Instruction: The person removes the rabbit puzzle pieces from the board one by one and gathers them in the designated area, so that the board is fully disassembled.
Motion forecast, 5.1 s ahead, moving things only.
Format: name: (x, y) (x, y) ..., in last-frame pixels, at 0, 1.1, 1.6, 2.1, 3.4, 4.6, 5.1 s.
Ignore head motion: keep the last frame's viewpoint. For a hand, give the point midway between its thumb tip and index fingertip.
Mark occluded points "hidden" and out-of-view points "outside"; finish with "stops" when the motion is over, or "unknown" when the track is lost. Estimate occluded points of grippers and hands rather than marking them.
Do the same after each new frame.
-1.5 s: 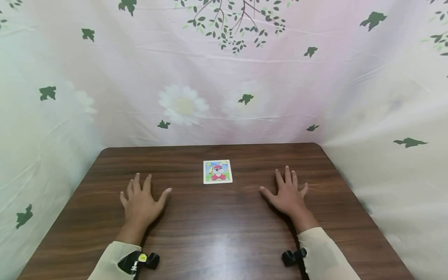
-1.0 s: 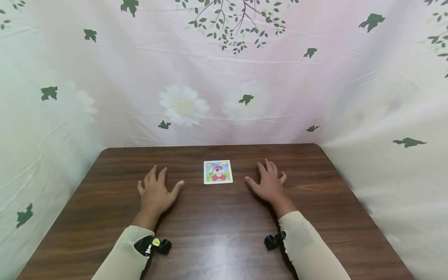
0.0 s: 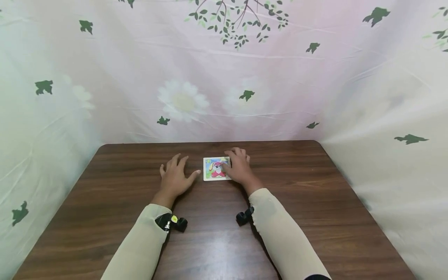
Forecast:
left hand: (195, 164) (207, 165) stops
right hand: (225, 158) (211, 158) (210, 162) stops

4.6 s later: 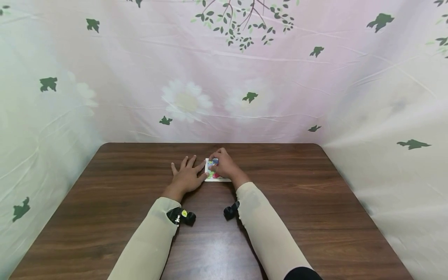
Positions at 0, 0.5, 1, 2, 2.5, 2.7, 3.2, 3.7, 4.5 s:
light blue and green corner puzzle piece: (211, 163) (210, 163) (211, 163) (210, 162) (210, 160) (212, 161) (219, 158) (229, 158) (241, 158)
right hand: (212, 165) (212, 164) (214, 163) (214, 161) (214, 159) (215, 159) (223, 158) (234, 157) (245, 158)

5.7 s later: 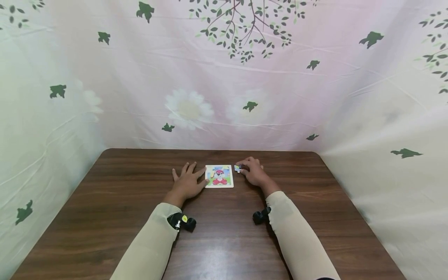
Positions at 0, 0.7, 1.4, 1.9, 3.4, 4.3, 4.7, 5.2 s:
right hand: (241, 168) (241, 169) (242, 168) (237, 165) (217, 171) stops

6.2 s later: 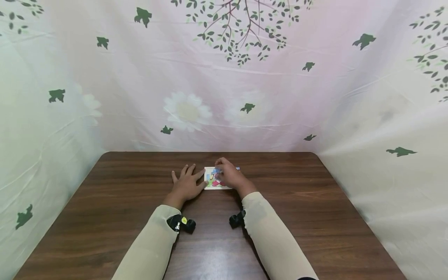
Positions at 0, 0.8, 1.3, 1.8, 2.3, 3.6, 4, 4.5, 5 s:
blue and pink edge puzzle piece: (216, 171) (217, 172) (217, 173) (219, 170) (227, 169) (244, 168) (245, 170) stops
right hand: (216, 174) (217, 172) (216, 175) (219, 172) (228, 170) (246, 170) (247, 170) (247, 171) (242, 171)

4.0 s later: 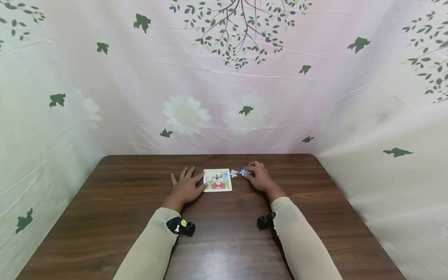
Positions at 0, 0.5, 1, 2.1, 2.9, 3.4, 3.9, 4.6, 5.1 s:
right hand: (246, 173) (247, 173) (241, 173) (240, 173) (240, 170) (228, 170) (222, 173) stops

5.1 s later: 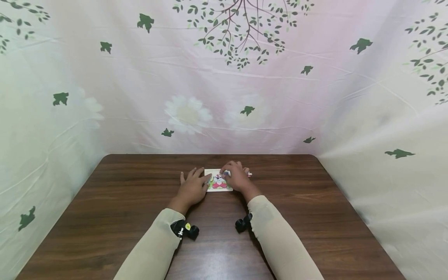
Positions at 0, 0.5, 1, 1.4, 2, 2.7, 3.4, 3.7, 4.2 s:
pale blue corner puzzle piece: (227, 173) (227, 173) (227, 173) (228, 172) (231, 172) (241, 171) (250, 172) stops
left hand: (213, 180) (224, 187) (230, 193) stops
right hand: (224, 176) (224, 175) (225, 174) (227, 173) (232, 172) (242, 171) (252, 171) stops

